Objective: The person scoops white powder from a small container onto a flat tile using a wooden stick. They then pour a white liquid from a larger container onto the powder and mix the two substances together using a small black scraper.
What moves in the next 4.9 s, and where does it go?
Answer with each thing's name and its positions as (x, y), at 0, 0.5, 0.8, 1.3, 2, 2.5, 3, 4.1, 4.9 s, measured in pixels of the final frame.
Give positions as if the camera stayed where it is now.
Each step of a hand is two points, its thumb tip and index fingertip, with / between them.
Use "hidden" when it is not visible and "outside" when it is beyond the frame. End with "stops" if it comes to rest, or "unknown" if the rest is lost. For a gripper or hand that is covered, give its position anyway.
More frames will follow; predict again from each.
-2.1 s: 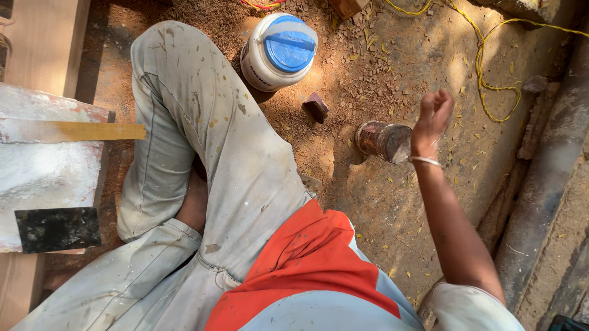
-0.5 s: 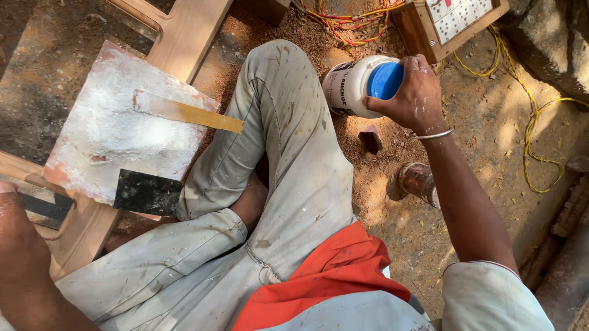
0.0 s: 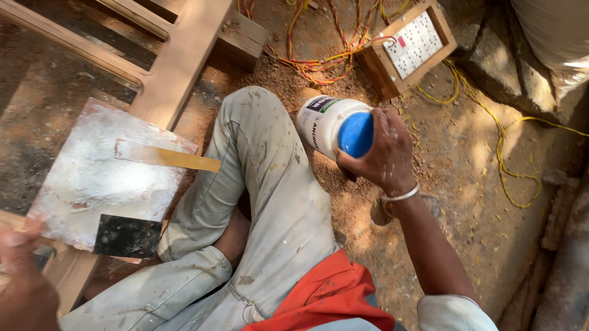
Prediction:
white Anchor glue jar: (331, 127) (53, 200) outside outside outside outside outside outside outside
blue jar lid: (357, 134) (161, 194) outside (74, 219) (319, 111) (298, 131) stops
flat wooden stick: (168, 157) (168, 157) (168, 157) (168, 157) (168, 157) (148, 163) (152, 165) (316, 117) (327, 128)
small black scraper: (128, 236) (128, 236) (128, 236) (128, 236) (128, 236) (128, 236) (128, 236) (128, 236) (114, 237)
left hand: (36, 252)/(24, 249) outside/(65, 208) outside outside outside outside outside outside outside
right hand: (335, 150)/(370, 113) (114, 279)/(135, 179) outside (45, 289)/(29, 203) (322, 94)/(328, 96) (178, 168)/(191, 139) (186, 176)/(190, 168) (324, 130)/(336, 125) (123, 255)/(136, 202)

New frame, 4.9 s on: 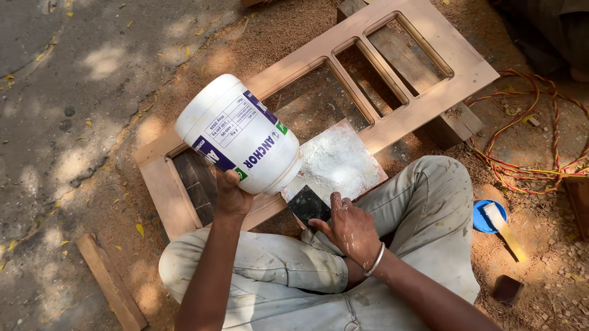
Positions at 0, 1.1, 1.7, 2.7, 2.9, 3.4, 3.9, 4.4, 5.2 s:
white Anchor glue jar: (239, 135) (222, 134) (229, 134) (237, 133) (234, 134) (217, 138) (212, 135) (210, 135) (207, 140)
small black scraper: (309, 208) (308, 204) (308, 209) (388, 153) (368, 162) (353, 167) (348, 155) (311, 127) (284, 123)
left hand: (229, 173)/(237, 138) (217, 175)/(231, 141) (225, 176)/(234, 141) (234, 172)/(242, 138) (230, 173)/(239, 139) (213, 175)/(220, 138) (211, 173)/(217, 138) (205, 173)/(216, 139) (203, 173)/(209, 141)
right hand: (313, 221)/(338, 196) (319, 233)/(329, 202) (333, 222)/(332, 211) (398, 166)/(401, 170) (384, 169)/(388, 174) (365, 176)/(369, 174) (361, 161)/(364, 165) (324, 120)/(326, 124) (286, 130)/(284, 136)

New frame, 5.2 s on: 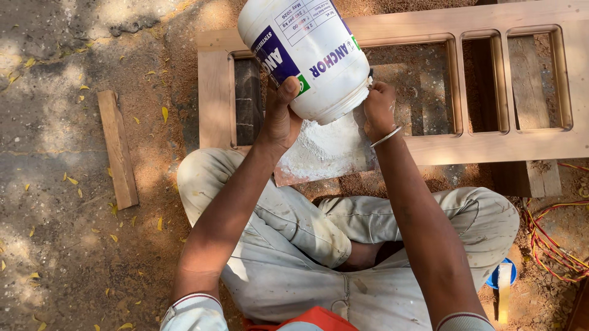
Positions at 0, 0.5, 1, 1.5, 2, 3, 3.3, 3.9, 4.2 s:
white Anchor glue jar: (306, 53) (276, 47) (258, 42) (268, 45) (276, 46) (285, 50) (288, 65) (293, 77) (294, 76)
small black scraper: (371, 75) (362, 62) (318, 106) (328, 118) (334, 120) (380, 141) stops
left hand: (292, 88)/(300, 57) (264, 78)/(271, 47) (237, 66)/(259, 39) (248, 70)/(261, 38) (258, 72)/(271, 40) (275, 82)/(280, 45) (284, 117)/(284, 62) (295, 134)/(284, 72) (300, 136)/(285, 70)
right hand: (364, 85)/(359, 89) (373, 65)/(377, 72) (338, 104)/(327, 96) (348, 116)/(338, 113) (348, 127)/(347, 123) (380, 140)/(377, 152) (384, 141)/(377, 149) stops

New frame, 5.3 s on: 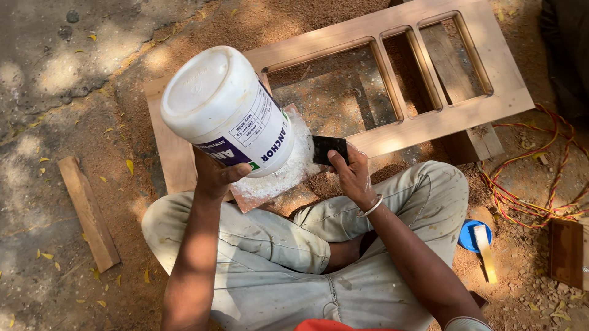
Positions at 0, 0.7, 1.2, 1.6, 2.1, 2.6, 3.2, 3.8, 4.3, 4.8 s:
white Anchor glue jar: (228, 112) (226, 111) (226, 113) (225, 114) (224, 113) (225, 114) (223, 115) (223, 118) (224, 122) (222, 125)
left hand: (247, 168)/(223, 113) (246, 169)/(222, 114) (247, 172)/(226, 118) (246, 173)/(224, 119) (246, 173)/(222, 119) (247, 174)/(224, 123) (247, 177)/(223, 125) (247, 180)/(221, 126) (247, 182)/(217, 127) (244, 183)/(212, 129)
right hand: (331, 151)/(324, 152) (329, 151)/(323, 155) (329, 152)/(323, 155) (328, 153)/(323, 157) (329, 153)/(323, 159) stops

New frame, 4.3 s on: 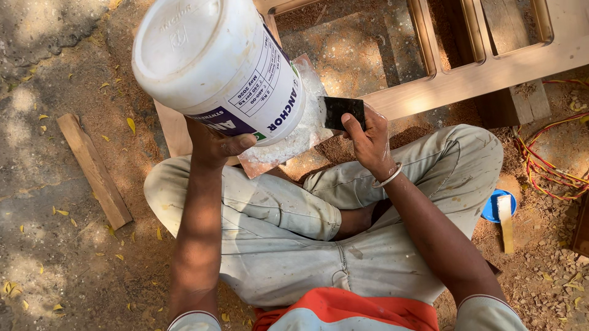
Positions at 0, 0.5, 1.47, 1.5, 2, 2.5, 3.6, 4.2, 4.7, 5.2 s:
white Anchor glue jar: (221, 67) (218, 70) (217, 74) (216, 74) (214, 76) (219, 77) (213, 79) (214, 75) (213, 73) (217, 70)
left hand: (251, 139)/(215, 72) (248, 140)/(209, 75) (246, 145)/(203, 78) (246, 145)/(204, 78) (246, 146)/(204, 81) (253, 147)/(220, 84) (255, 151)/(220, 90) (254, 146)/(221, 86) (255, 148)/(220, 81) (256, 148)/(230, 83)

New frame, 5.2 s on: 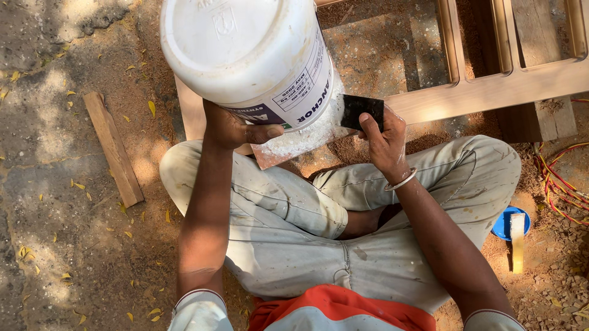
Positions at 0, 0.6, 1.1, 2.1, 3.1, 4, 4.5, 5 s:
white Anchor glue jar: (247, 55) (238, 58) (238, 60) (241, 62) (239, 62) (252, 63) (238, 62) (235, 63)
left hand: (277, 135)/(258, 69) (274, 137)/(252, 73) (275, 139)/(251, 73) (276, 144)/(256, 79) (273, 140)/(255, 79) (282, 148)/(260, 77) (275, 137)/(254, 74) (272, 138)/(248, 75)

